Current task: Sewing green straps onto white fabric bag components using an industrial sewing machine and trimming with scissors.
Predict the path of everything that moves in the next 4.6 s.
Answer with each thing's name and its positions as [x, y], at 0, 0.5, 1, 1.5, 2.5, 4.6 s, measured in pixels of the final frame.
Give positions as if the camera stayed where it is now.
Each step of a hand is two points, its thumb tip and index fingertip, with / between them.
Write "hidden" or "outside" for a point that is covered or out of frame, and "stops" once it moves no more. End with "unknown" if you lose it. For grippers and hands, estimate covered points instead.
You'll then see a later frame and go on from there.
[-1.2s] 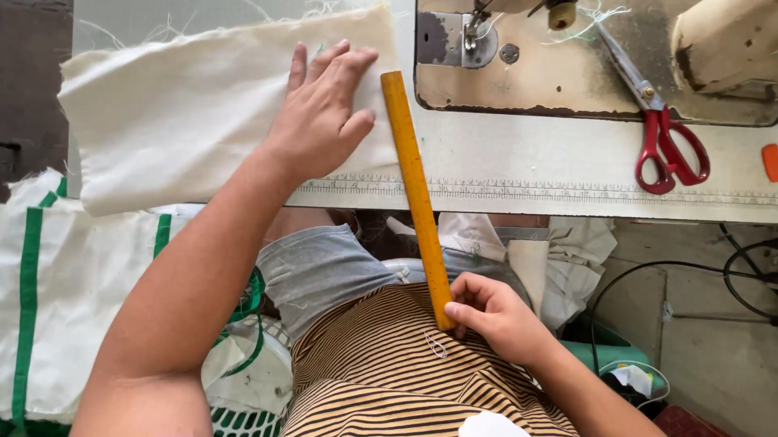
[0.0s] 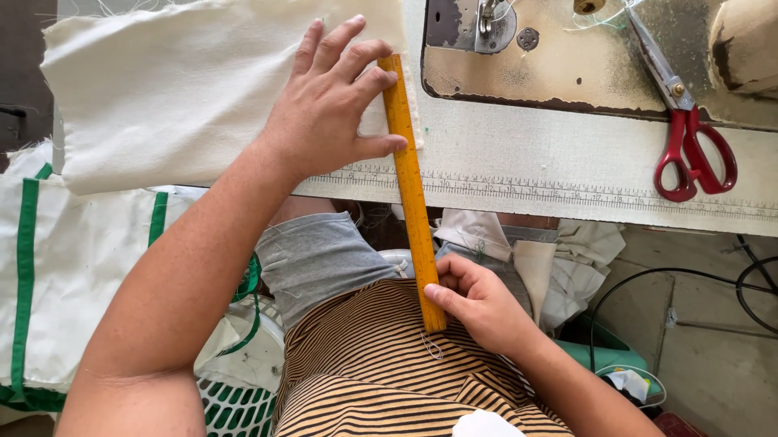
yellow wooden ruler: [412, 194] [418, 189] [411, 196] [411, 192] [411, 194] [416, 224]
folded white fabric piece: [225, 91] [231, 88] [224, 92] [230, 98] [224, 94] [234, 134]
orange tailor's chalk: hidden outside [609, 106] [351, 33] hidden [770, 149]
left hand: [405, 143]/[390, 83] [409, 146]/[391, 78] [408, 144]/[391, 94] [403, 140]/[380, 95] [402, 149]/[382, 102] [404, 154]/[400, 10]
right hand: [430, 289]/[423, 283] outside [623, 123]/[629, 110] [386, 38]/[380, 40] [380, 15]/outside [776, 150]/outside

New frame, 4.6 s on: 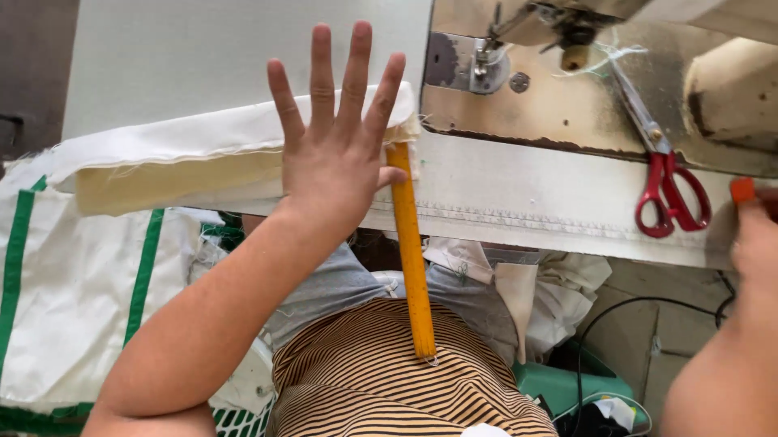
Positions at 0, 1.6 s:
folded white fabric piece: [237, 155] [370, 277]
left hand: [401, 182]/[402, 52] [228, 338]/[248, 326]
right hand: [750, 190]/[756, 239] [562, 251]/[555, 261]

